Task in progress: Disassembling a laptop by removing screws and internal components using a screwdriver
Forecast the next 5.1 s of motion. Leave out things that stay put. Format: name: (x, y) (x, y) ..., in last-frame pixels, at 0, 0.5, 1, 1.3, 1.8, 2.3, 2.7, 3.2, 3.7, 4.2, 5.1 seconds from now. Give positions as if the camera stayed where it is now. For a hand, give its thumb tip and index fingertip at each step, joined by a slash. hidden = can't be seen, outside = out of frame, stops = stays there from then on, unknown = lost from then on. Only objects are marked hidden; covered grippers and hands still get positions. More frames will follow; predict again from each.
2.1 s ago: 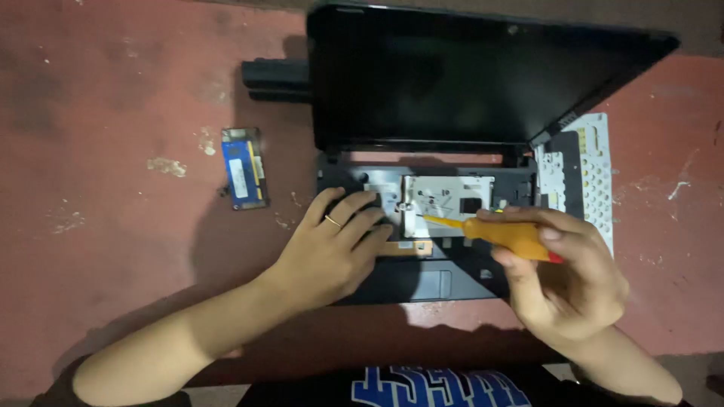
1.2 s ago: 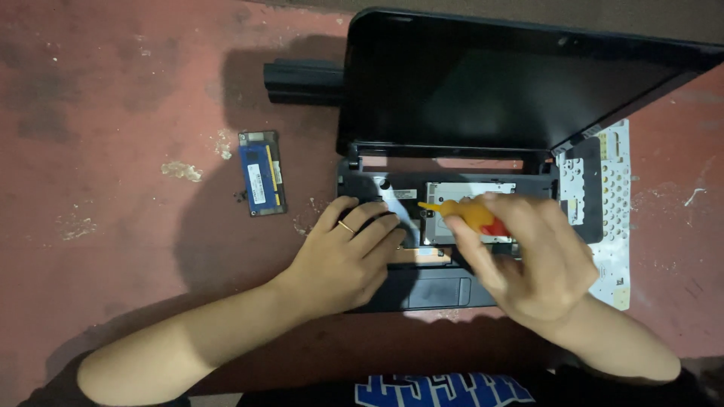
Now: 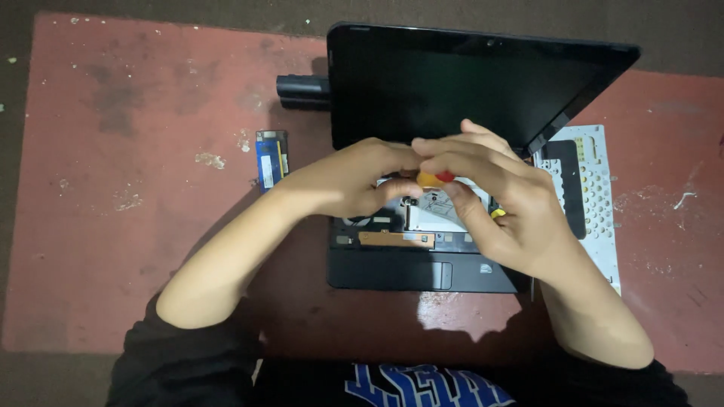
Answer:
yellow screwdriver with red cap: (430, 179) (428, 175) (432, 169) (429, 180) (430, 177) (429, 178) (428, 186) (431, 179) (432, 177) (439, 170) (435, 163)
left hand: (424, 194)/(434, 187) (429, 200)/(424, 171) (433, 203)/(435, 161) (432, 197)/(429, 176) (433, 206)/(437, 176) (431, 208)/(428, 177) (428, 225)/(434, 196) (426, 206)/(442, 132) (426, 205)/(440, 179) (421, 186)/(438, 178) (421, 187)/(438, 170)
right hand: (451, 182)/(425, 167) (446, 179)/(433, 153) (449, 178)/(439, 142) (424, 196)/(422, 164) (424, 196)/(427, 153) (432, 192)/(417, 174) (429, 195)/(420, 167) (439, 187)/(425, 159) (446, 187)/(433, 154) (448, 175)/(440, 144) (443, 174)/(454, 129)

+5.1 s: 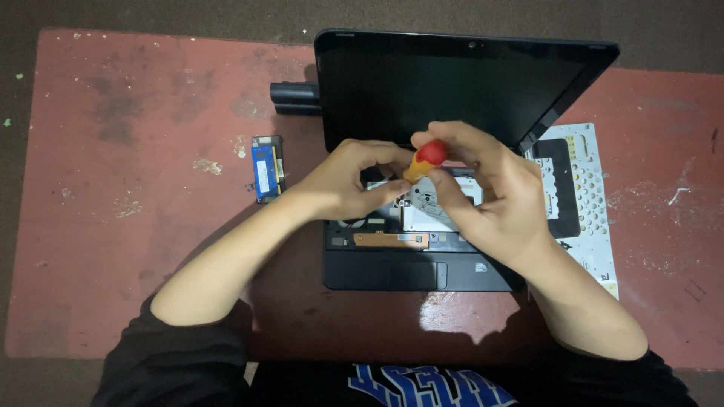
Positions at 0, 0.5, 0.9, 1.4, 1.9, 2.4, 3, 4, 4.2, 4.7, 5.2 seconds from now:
yellow screwdriver with red cap: (423, 162) (421, 162) (407, 174) (377, 159) (390, 183) (485, 290) (443, 237) (323, 183) (326, 189) (344, 185) (344, 183)
left hand: (411, 186)/(428, 170) (413, 189)/(425, 162) (408, 200)/(419, 169) (402, 190)/(410, 174) (413, 209)/(418, 189) (471, 299)/(485, 297) (364, 254)/(360, 226) (329, 230)/(333, 218) (325, 227)/(331, 219) (325, 227)/(335, 219) (335, 192)/(348, 156)
right hand: (429, 171)/(437, 127) (488, 149)/(485, 89) (395, 199)/(403, 205) (618, 228)/(608, 214) (564, 244)/(562, 227) (634, 266)/(624, 254) (429, 260)/(483, 206) (320, 195)/(324, 188) (320, 212)/(304, 201) (321, 213)/(339, 208) (351, 176)/(324, 170)

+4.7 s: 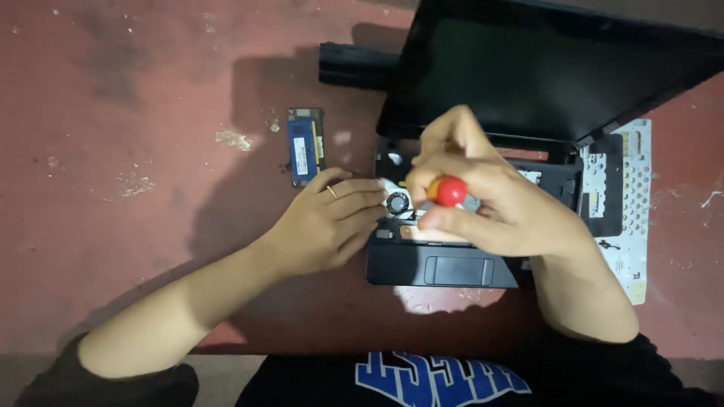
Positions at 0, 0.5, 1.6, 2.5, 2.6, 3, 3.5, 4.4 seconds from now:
yellow screwdriver with red cap: (439, 190) (456, 194) (440, 173) stops
left hand: (377, 221)/(387, 212) (404, 189)/(414, 146) (421, 193)/(439, 164) (414, 180)/(411, 174) (415, 180)/(413, 174) (417, 185)/(421, 175) (409, 181)/(420, 176) (411, 184)/(418, 177)
right hand: (419, 224)/(422, 213) (468, 187)/(433, 176) (446, 195)/(427, 168) (458, 186)/(419, 156) (451, 210)/(423, 171) (468, 182)/(436, 151) (462, 190)/(444, 153) (467, 183)/(442, 156)

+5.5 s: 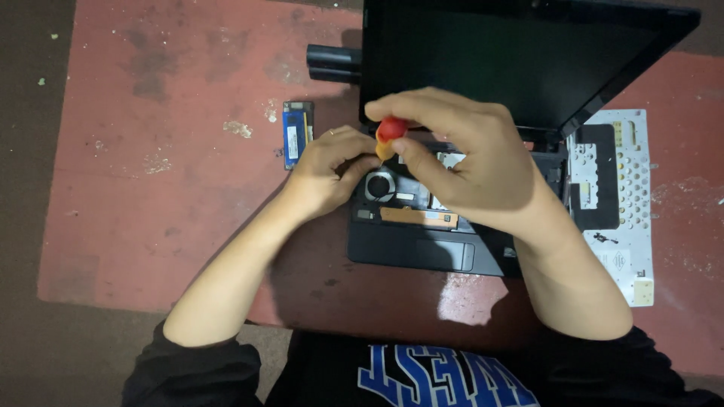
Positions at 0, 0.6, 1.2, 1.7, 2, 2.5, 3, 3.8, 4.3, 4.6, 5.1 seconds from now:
yellow screwdriver with red cap: (388, 137) (382, 144) (342, 103) (231, 60) (296, 97) (326, 143) (335, 147) (349, 151) (369, 164) (367, 162) (505, 297)
left hand: (380, 159)/(386, 154) (382, 162)/(378, 160) (369, 145)/(358, 143) (295, 99)/(297, 99) (341, 150)/(338, 144) (360, 177)/(355, 169) (366, 174)/(358, 167) (372, 180)/(370, 172) (384, 188)/(378, 177) (383, 188)/(377, 176) (447, 274)/(459, 271)
right hand: (397, 138)/(372, 108) (400, 146)/(371, 101) (368, 177)/(362, 159) (461, 203)/(423, 185) (644, 250)/(668, 225) (612, 242)/(619, 221) (640, 269)/(646, 237) (648, 265)/(653, 240) (643, 258)/(633, 241) (640, 266)/(626, 245) (496, 335)/(534, 265)

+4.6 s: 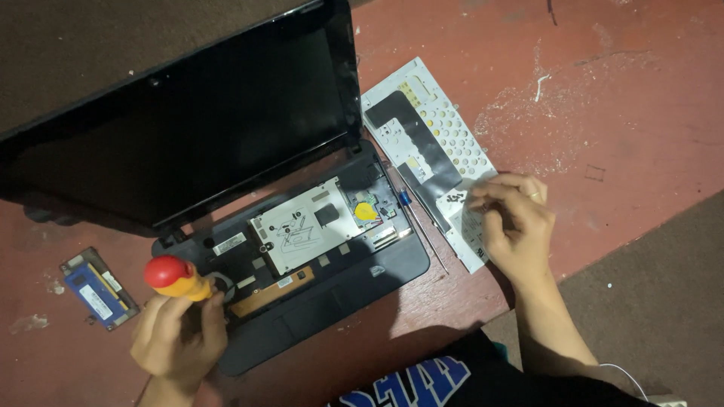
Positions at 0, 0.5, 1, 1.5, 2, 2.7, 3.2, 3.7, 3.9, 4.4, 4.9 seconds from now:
yellow screwdriver with red cap: (179, 280) (354, 364) (250, 352) (180, 363) (173, 371) (178, 337) (155, 388) (144, 361) (154, 373) outside (127, 394)
left hand: (217, 292)/(202, 285) (290, 375)/(309, 354) (227, 358)/(205, 290) (224, 351)/(198, 297) (224, 353)/(201, 298) (214, 372)/(191, 307) (163, 369)/(175, 367) (154, 385)/(165, 351) (172, 373)/(143, 376) (156, 404)/(149, 381) (160, 391)/(139, 340)
right hand: (494, 211)/(473, 197) (368, 406)/(358, 322) (267, 354)/(233, 361) (200, 366)/(158, 375) (195, 361)/(128, 376) (176, 354)/(143, 342) (143, 400)/outside (104, 406)/(133, 343) (149, 400)/(156, 374) outside outside

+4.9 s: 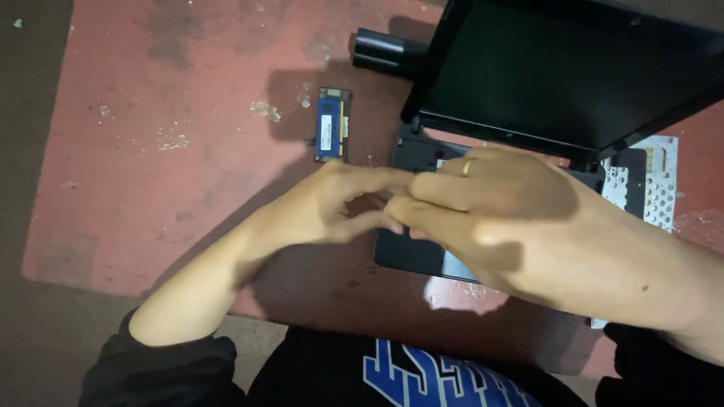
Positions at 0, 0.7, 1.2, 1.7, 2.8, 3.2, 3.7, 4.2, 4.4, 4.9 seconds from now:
yellow screwdriver with red cap: (410, 214) (416, 197) (410, 228) (410, 215) (410, 204) (409, 206) (420, 186) (397, 170) (395, 174) (335, 122)
left hand: (403, 230)/(426, 183) (405, 230)/(404, 199) (409, 230)/(419, 191) (406, 221)/(413, 210) (413, 228)/(411, 192) (414, 220)/(408, 197) (413, 210)/(422, 180) (403, 204)/(405, 175) (402, 201)/(410, 180) (356, 166)/(356, 137)
right hand: (439, 218)/(399, 217) (467, 207)/(394, 213) (425, 230)/(405, 223) (432, 218)/(398, 199) (422, 220)/(404, 196) (418, 232)/(394, 191) (449, 212)/(417, 159) (421, 223)/(413, 193) (382, 228)/(393, 204) (610, 239)/(605, 240)

